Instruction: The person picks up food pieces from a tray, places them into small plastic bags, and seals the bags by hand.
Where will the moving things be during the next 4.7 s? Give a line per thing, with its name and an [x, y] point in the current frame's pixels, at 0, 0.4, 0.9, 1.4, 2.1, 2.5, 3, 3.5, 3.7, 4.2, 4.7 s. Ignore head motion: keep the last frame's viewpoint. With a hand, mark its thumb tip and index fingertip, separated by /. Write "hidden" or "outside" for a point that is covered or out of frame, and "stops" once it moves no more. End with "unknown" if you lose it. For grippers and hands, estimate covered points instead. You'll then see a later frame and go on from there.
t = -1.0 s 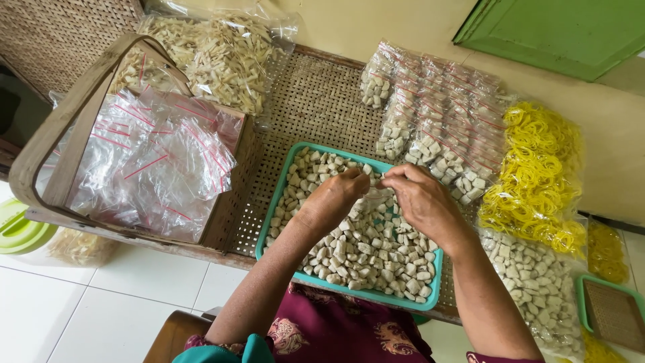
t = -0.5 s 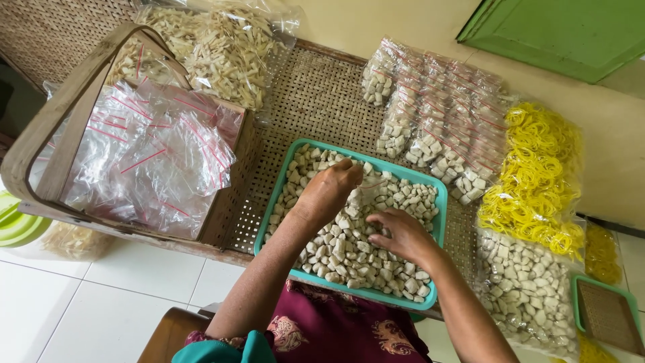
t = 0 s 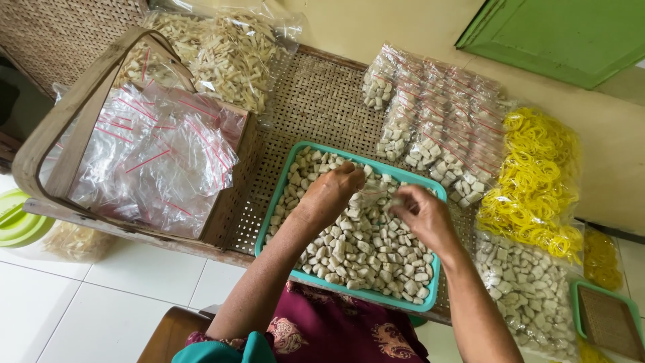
small clear zip bag with red seal: [370, 194] [371, 197] [372, 197] [372, 196] [369, 196] [348, 180] [351, 200] [360, 209] stops
small off-white food piece: hidden hidden hidden hidden hidden hidden [387, 215] [377, 195] [372, 205] hidden hidden
left hand: [357, 194]/[360, 191] [360, 197]/[366, 194] [375, 201]/[367, 164] [383, 217]/[380, 204] [377, 211]/[381, 193] [350, 187]/[350, 170] [359, 204]/[359, 188] [362, 221]/[361, 206] [370, 223]/[368, 209] [368, 223]/[369, 211] [367, 217]/[370, 207]
right hand: [394, 210]/[396, 198] [390, 196]/[379, 184] [391, 200]/[387, 195] [394, 198]/[386, 192] [386, 200]/[382, 190] [398, 193]/[389, 184] [388, 221]/[387, 212] [386, 200]/[383, 191] [379, 205]/[371, 200] [377, 219]/[369, 202] [387, 205]/[374, 201]

